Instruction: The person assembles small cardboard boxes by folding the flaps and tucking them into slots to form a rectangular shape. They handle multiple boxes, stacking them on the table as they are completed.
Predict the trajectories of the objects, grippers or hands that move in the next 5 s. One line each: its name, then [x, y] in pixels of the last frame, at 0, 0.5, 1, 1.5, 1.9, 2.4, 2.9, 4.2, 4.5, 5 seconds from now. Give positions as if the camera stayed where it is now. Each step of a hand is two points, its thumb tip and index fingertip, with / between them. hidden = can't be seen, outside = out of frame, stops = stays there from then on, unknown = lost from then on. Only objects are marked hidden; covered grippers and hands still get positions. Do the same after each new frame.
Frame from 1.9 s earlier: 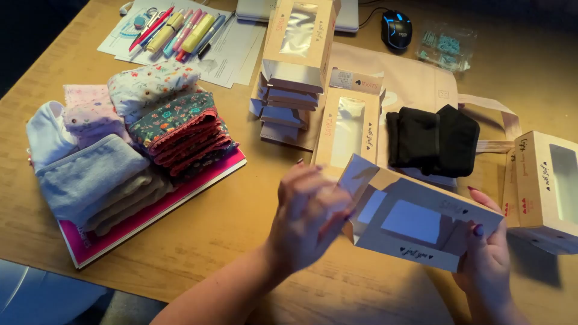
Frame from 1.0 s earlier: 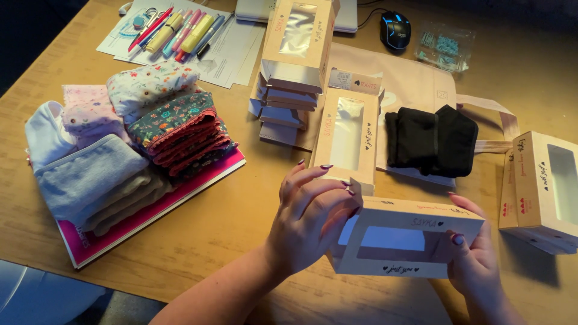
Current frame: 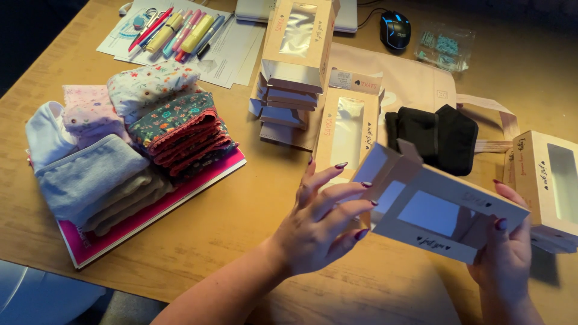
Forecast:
kraft cardboard window box: [440, 208] [443, 202] [420, 186] [435, 200] [414, 221] [398, 214] [392, 209] [401, 218] [396, 217] [389, 207]
left hand: [363, 227]/[369, 210] [367, 220]/[360, 219] [354, 209]/[361, 215] [375, 236]/[367, 222] [365, 234]/[366, 228] [378, 223]/[390, 220] [381, 226]/[393, 222] [390, 234]/[401, 233] [391, 233]/[396, 227] [384, 231]/[391, 229]
right hand: [500, 218]/[499, 189] [503, 215]/[493, 189] [496, 223]/[465, 189] [506, 220]/[469, 203] [473, 301]/[492, 271] [441, 277]/[475, 272] [450, 264]/[473, 263] [476, 276]/[492, 289] [491, 281]/[509, 297] [454, 276]/[473, 271]

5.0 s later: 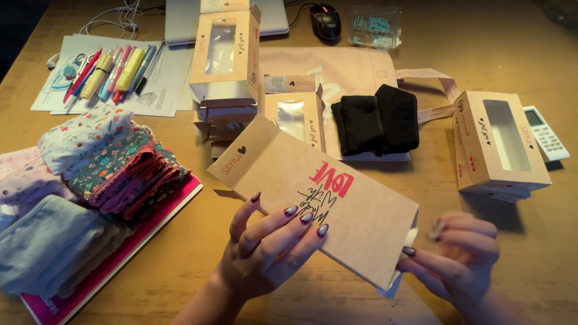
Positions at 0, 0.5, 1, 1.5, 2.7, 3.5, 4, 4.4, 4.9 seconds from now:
kraft cardboard window box: [325, 206] [352, 236] [342, 231] [328, 207] [331, 232] [282, 161] [327, 201] [351, 226] [350, 177]
left hand: [321, 233]/[323, 231] [340, 261]/[345, 257] [332, 254]/[334, 254] [329, 228]/[332, 223] [327, 241]/[331, 232] [204, 217]/[191, 180] [294, 226]/[287, 186] [322, 234]/[332, 223] [286, 216]/[285, 186]
right hand: [402, 258]/[416, 250] [423, 273]/[420, 275] [428, 241]/[416, 246] [415, 260]/[400, 256] [408, 245]/[417, 231] [411, 252]/[442, 209] [398, 251]/[371, 211] [372, 248]/[375, 208] [377, 193]/[384, 160]

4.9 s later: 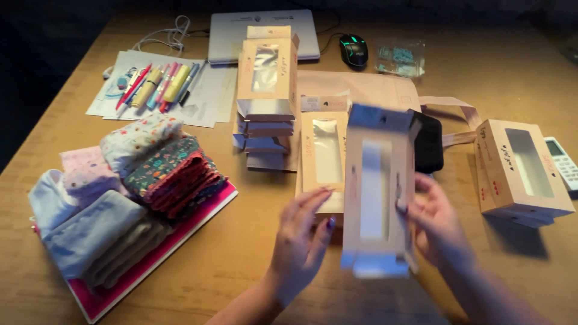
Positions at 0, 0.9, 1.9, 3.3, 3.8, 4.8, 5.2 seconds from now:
kraft cardboard window box: [379, 191] [329, 140] stops
kraft cardboard window box: [524, 167] [520, 165] [409, 220] [412, 226] [419, 230] [430, 238] [429, 246]
left hand: [327, 221]/[326, 194] [304, 202]/[308, 181] [340, 238]/[333, 205] [348, 249]/[354, 224] [336, 240]/[331, 204] [343, 236]/[341, 213] [339, 245]/[350, 241]
right hand: [404, 209]/[410, 178] [490, 175]/[545, 159] [437, 271]/[498, 199] [468, 205]/[468, 183] [479, 206]/[471, 183] [496, 245]/[525, 228] [494, 248]/[519, 226]

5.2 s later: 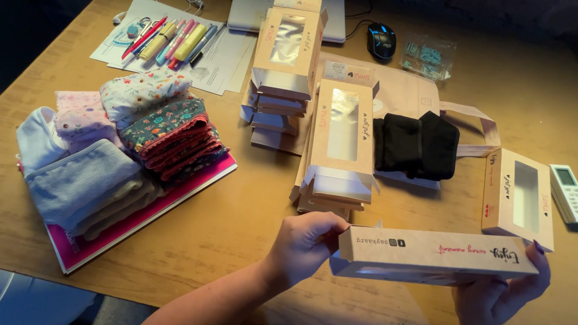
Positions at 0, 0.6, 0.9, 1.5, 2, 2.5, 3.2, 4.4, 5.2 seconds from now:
kraft cardboard window box: [433, 255] [409, 240] [396, 246] [396, 238] [401, 241] [401, 248] [446, 212] [419, 246] [372, 256]
left hand: [336, 238]/[350, 237] [325, 206]/[342, 212] [313, 197]/[317, 224] [321, 199]/[319, 186] [342, 211]/[341, 209] [343, 215]/[347, 219] [348, 228]/[361, 236] [357, 265]/[362, 265] [366, 255]/[374, 260]
right hand: [498, 270]/[532, 251] [469, 220]/[465, 197] [454, 226]/[448, 202] [449, 223]/[447, 202] [462, 220]/[453, 197] [457, 224]/[449, 199] [513, 215]/[516, 197] [502, 312]/[505, 297] [441, 304]/[456, 285]

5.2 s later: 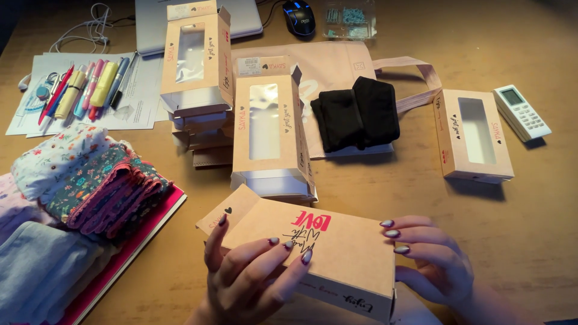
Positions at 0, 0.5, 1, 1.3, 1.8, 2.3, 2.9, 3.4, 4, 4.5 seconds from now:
kraft cardboard window box: [312, 253] [310, 253] [302, 247] [309, 261] [305, 251] [310, 252] [321, 269] [316, 269] [315, 252] [311, 248]
left hand: [297, 258]/[305, 261] [319, 302]/[302, 253] [311, 284]/[286, 245] [322, 298]/[299, 250] [314, 285]/[291, 237] [322, 280]/[301, 233] [326, 307]/[309, 257] [318, 307]/[302, 256] [329, 277]/[310, 236] [336, 276]/[320, 244]
right hand: [396, 275]/[404, 252] [398, 273]/[406, 256] [420, 261]/[406, 248] [385, 303]/[368, 273] [431, 270]/[407, 243] [393, 277]/[401, 263] [424, 273]/[411, 268] [389, 241]/[371, 250] [397, 251]/[389, 253] [379, 260]/[393, 273]

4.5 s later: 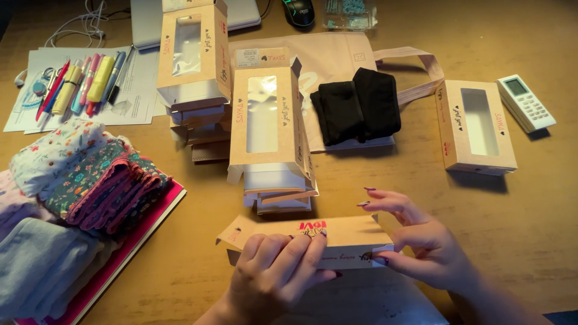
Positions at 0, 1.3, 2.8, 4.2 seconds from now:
kraft cardboard window box: [312, 242] [348, 218] [257, 117] [257, 117]
kraft cardboard window box: [476, 125] [476, 125] [472, 126] [330, 201]
left hand: [337, 270]/[321, 238] [316, 238]/[329, 229] [217, 181]/[210, 153] [268, 232]/[260, 196]
right hand: [380, 254]/[394, 266] [372, 231]/[369, 197] [438, 146]/[487, 120] [402, 203]/[431, 149]

